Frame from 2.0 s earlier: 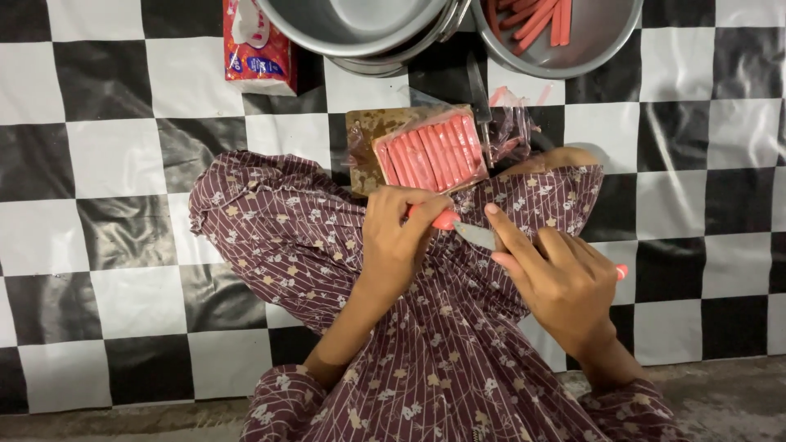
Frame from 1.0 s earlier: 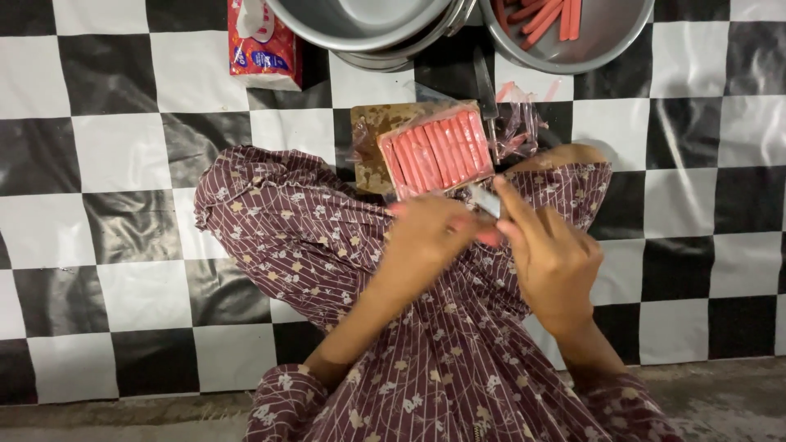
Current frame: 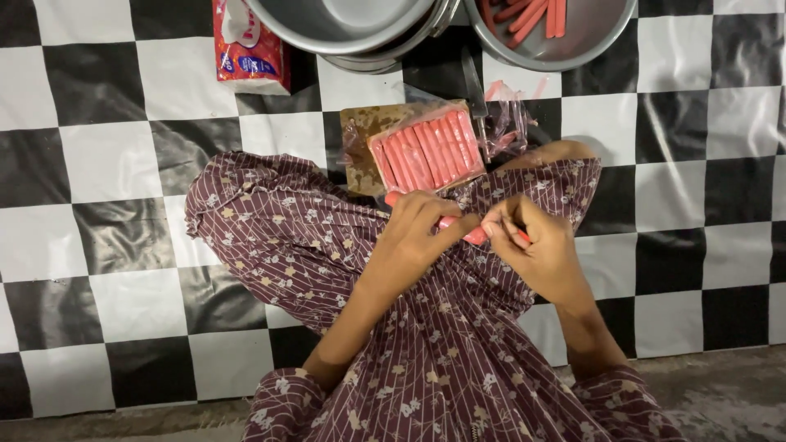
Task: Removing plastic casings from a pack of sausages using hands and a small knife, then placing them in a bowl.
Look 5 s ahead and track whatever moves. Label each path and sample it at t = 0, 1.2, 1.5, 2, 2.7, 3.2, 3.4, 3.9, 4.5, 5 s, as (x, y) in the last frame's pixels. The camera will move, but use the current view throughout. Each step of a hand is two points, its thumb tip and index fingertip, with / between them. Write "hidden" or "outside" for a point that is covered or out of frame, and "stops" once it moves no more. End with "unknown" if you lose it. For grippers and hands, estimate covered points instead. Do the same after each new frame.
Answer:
small knife with red handle: (513, 231) (485, 225) (474, 229) (460, 230) (447, 234) (448, 241) (472, 233) (541, 166) (457, 207) (592, 125)
pink sausage: (442, 220) (438, 211) (439, 211) (443, 211) (434, 238) (398, 220) (376, 208) (357, 201) (415, 199) (541, 4)
clear pink plastic casing: hidden hidden hidden hidden hidden (424, 242) (432, 237) (521, 156) (550, 152) (550, 152)
left hand: (463, 224)/(474, 217) (448, 210)/(452, 194) (442, 210)/(447, 194) (442, 217)/(451, 200) (439, 205)/(451, 209) (359, 181)/(379, 190) (332, 178)/(347, 188) (305, 177)/(330, 186) (365, 179)/(383, 197) (363, 194)/(366, 193)
right hand: (486, 226)/(485, 223) (463, 211)/(462, 196) (459, 214)/(464, 216) (461, 216)/(459, 219) (441, 233)/(447, 228) (437, 258)/(440, 255) (460, 241)/(461, 246) (528, 159)/(534, 152) (422, 198)/(429, 196) (568, 108)/(588, 78)

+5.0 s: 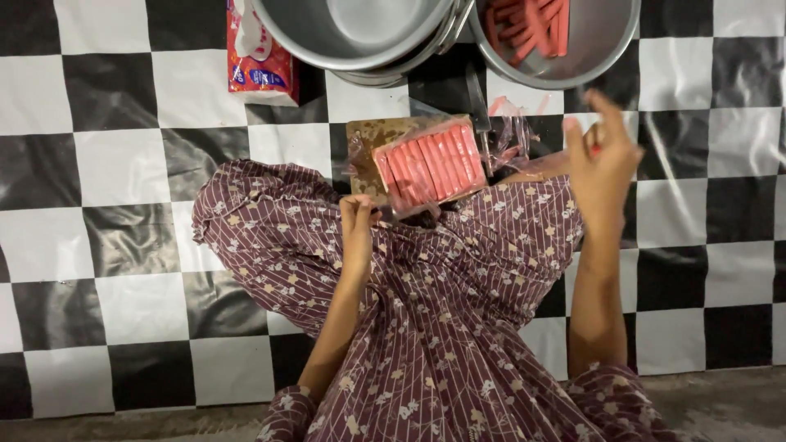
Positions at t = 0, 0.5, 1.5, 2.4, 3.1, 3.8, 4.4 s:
small knife with red handle: (594, 138) (486, 128) (495, 121) (491, 123) (493, 196) (494, 192) (493, 173)
pink sausage: hidden hidden (465, 145) (465, 147) (431, 157) (431, 171) (440, 192)
left hand: (369, 201)/(371, 201) (403, 196)/(404, 191) (456, 144)/(451, 134) (483, 157)/(470, 145) (456, 159)/(436, 150) (456, 171)/(446, 162) (492, 205)/(488, 202)
right hand: (571, 120)/(590, 92) (472, 132)/(482, 135) (477, 127)/(482, 131) (477, 116)/(481, 130) (486, 205)/(482, 170) (492, 199)/(483, 164) (496, 180)/(492, 144)

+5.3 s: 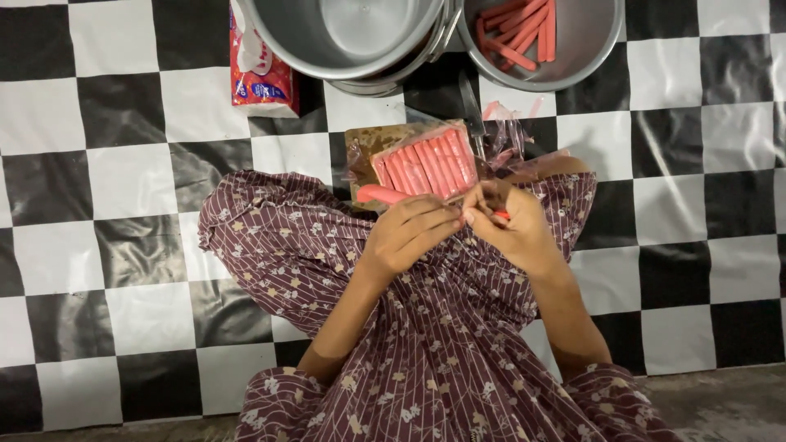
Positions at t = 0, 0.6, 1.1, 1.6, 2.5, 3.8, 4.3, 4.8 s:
small knife with red handle: (491, 209) (482, 195) (463, 190) (468, 193) (484, 206) (443, 246) (521, 214) (547, 184)
pink sausage: (399, 199) (433, 193) (424, 196) (424, 201) (438, 203) (395, 209) (337, 194) (402, 212)
clear pink plastic casing: hidden hidden hidden hidden hidden (419, 244) (458, 214) (502, 112)
left hand: (448, 227)/(459, 221) (446, 196)/(440, 192) (414, 186)/(417, 190) (431, 198)/(429, 185) (436, 210)/(434, 194) (377, 181)/(391, 184) (311, 180)/(324, 183) (368, 187)/(397, 199)
right hand: (463, 215)/(465, 217) (456, 198)/(461, 199) (441, 201)/(438, 194) (446, 200)/(444, 199) (458, 204)/(461, 195) (428, 257)/(433, 258) (491, 219)/(491, 224) (535, 182)/(544, 178)

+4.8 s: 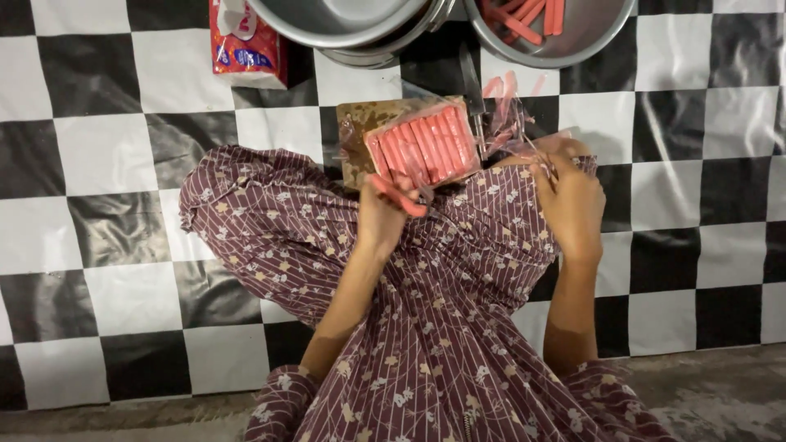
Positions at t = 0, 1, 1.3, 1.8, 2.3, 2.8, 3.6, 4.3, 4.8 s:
small knife with red handle: (548, 169) (462, 109) (462, 105) (470, 103) (477, 102) (497, 137) (485, 198) (473, 204) (469, 201)
pink sausage: (397, 195) (522, 43) stops
pink sausage: hidden (460, 138) (460, 138) (463, 137) (464, 139) (435, 150) (419, 175) stops
left hand: (362, 169)/(392, 182) (417, 231)/(419, 228) (431, 224)/(435, 225) (432, 231)/(433, 229) (430, 217)/(435, 216) (449, 166)/(437, 134) (429, 178)/(443, 164) (434, 184)/(438, 164) (435, 183)/(425, 165)
right hand: (535, 168)/(544, 163) (447, 121)/(456, 111) (446, 121)/(448, 104) (454, 121)/(458, 110) (460, 122)/(463, 110) (450, 150)/(466, 138) (496, 206)/(477, 163) (483, 207)/(454, 179) (483, 203)/(452, 177)

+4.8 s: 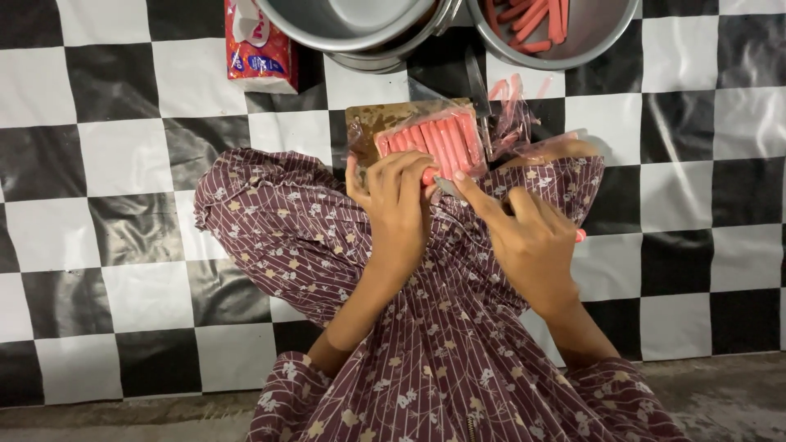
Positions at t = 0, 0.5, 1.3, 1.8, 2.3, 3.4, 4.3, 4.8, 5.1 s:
small knife with red handle: (476, 199) (475, 194) (495, 189) (484, 177) (465, 161) (457, 163) (456, 167) (485, 153) (503, 145)
pink sausage: (420, 174) (431, 176) (450, 190) (445, 176) (433, 171) (421, 174) (412, 164) (402, 161) (397, 154)
clear pink plastic casing: hidden hidden hidden hidden hidden hidden (433, 167) (448, 162) (454, 155)
left hand: (442, 180)/(432, 163) (442, 173)/(431, 167) (459, 194)/(460, 180) (458, 182)/(451, 168) (444, 178)/(441, 163) (434, 168)/(427, 170) (406, 166)/(404, 162) (377, 158)/(376, 160) (364, 155)/(363, 156)
right hand: (490, 201)/(459, 175) (482, 194)/(458, 162) (463, 198)/(472, 194) (461, 165)/(456, 177) (445, 170)/(442, 169) (434, 172)/(438, 173) (448, 172)/(459, 168) (472, 170)/(484, 166) (497, 155)/(508, 153)

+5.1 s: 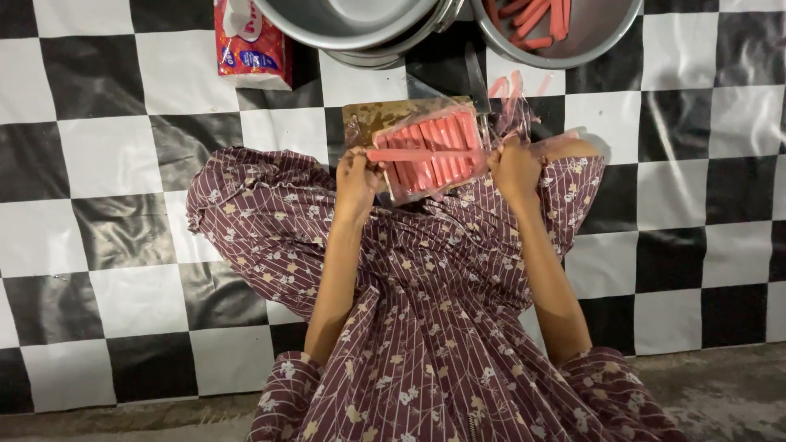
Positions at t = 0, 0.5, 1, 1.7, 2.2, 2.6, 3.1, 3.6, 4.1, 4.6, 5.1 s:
small knife with red handle: (501, 145) (563, 119) (428, 148) (530, 89) (544, 110) (625, 22) (455, 185) (496, 140) (489, 114) hidden hidden
pink sausage: (395, 155) (381, 152) (396, 152) (476, 125) (482, 147) (552, 7) hidden hidden hidden hidden hidden
clear pink plastic casing: (452, 155) hidden hidden (444, 156) (444, 185) (395, 175) (432, 190) (473, 155) (494, 129) (514, 122) (514, 122)
left hand: (363, 156)/(361, 157) (366, 156)/(364, 153) (389, 153)/(388, 155) (380, 167)/(382, 165) (431, 197)/(442, 204) (406, 198)/(414, 203) (432, 203)/(429, 196) (430, 196)/(428, 202) (404, 191)/(402, 190) (429, 210)/(391, 145) (428, 193)/(390, 137)
right hand: (495, 154)/(506, 152) (555, 121)/(560, 124) (400, 170)/(407, 142) (500, 102)/(501, 95) (512, 119)/(509, 114) (600, 6)/outside (437, 198)/(449, 189) (481, 151)/(489, 147) (477, 123)/(481, 116) (456, 150)/(449, 117) (455, 119)/(458, 107)

